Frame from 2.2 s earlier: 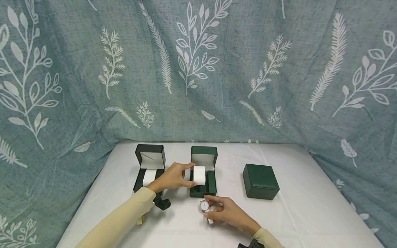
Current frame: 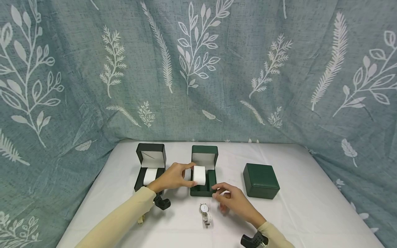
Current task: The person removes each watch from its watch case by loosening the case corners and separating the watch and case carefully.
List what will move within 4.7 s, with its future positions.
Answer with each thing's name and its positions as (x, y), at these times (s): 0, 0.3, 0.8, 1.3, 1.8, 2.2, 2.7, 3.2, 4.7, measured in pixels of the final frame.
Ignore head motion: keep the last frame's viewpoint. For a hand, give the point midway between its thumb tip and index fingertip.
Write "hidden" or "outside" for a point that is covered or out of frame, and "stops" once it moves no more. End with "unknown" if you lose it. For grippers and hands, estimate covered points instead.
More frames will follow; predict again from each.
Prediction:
right hand: (216, 189) (219, 183) (217, 178) stops

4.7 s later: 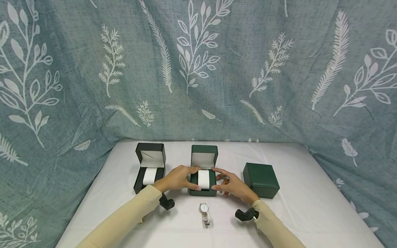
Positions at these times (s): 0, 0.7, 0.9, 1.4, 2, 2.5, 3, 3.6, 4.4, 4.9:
left hand: (206, 176) (205, 176) (205, 176) (205, 173) (209, 171) (215, 171) (222, 173) (233, 177) (246, 178) (249, 179)

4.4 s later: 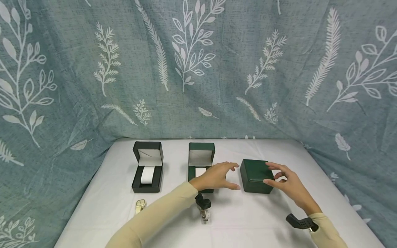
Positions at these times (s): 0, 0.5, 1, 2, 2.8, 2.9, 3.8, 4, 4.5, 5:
left hand: (242, 174) (246, 175) (248, 175) stops

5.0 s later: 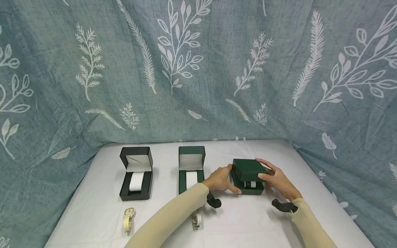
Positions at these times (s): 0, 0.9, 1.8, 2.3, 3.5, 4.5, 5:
right hand: (260, 165) (260, 160) (261, 152) (263, 153) (260, 172) (258, 176) (258, 176)

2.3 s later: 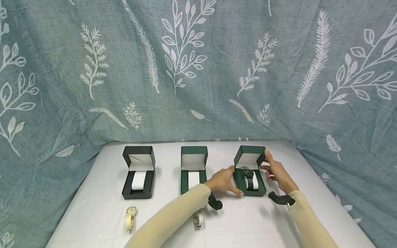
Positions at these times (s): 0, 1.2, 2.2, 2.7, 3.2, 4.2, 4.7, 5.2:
left hand: (243, 178) (242, 177) (242, 176) (244, 174) (251, 177) stops
right hand: (266, 154) (262, 173) (261, 177) stops

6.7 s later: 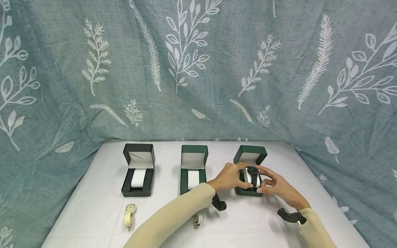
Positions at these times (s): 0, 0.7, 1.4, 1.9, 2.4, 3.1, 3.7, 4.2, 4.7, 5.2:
black watch: (253, 174) (256, 174) (255, 174) (256, 175) (257, 174) (257, 175) (258, 175) (260, 176) stops

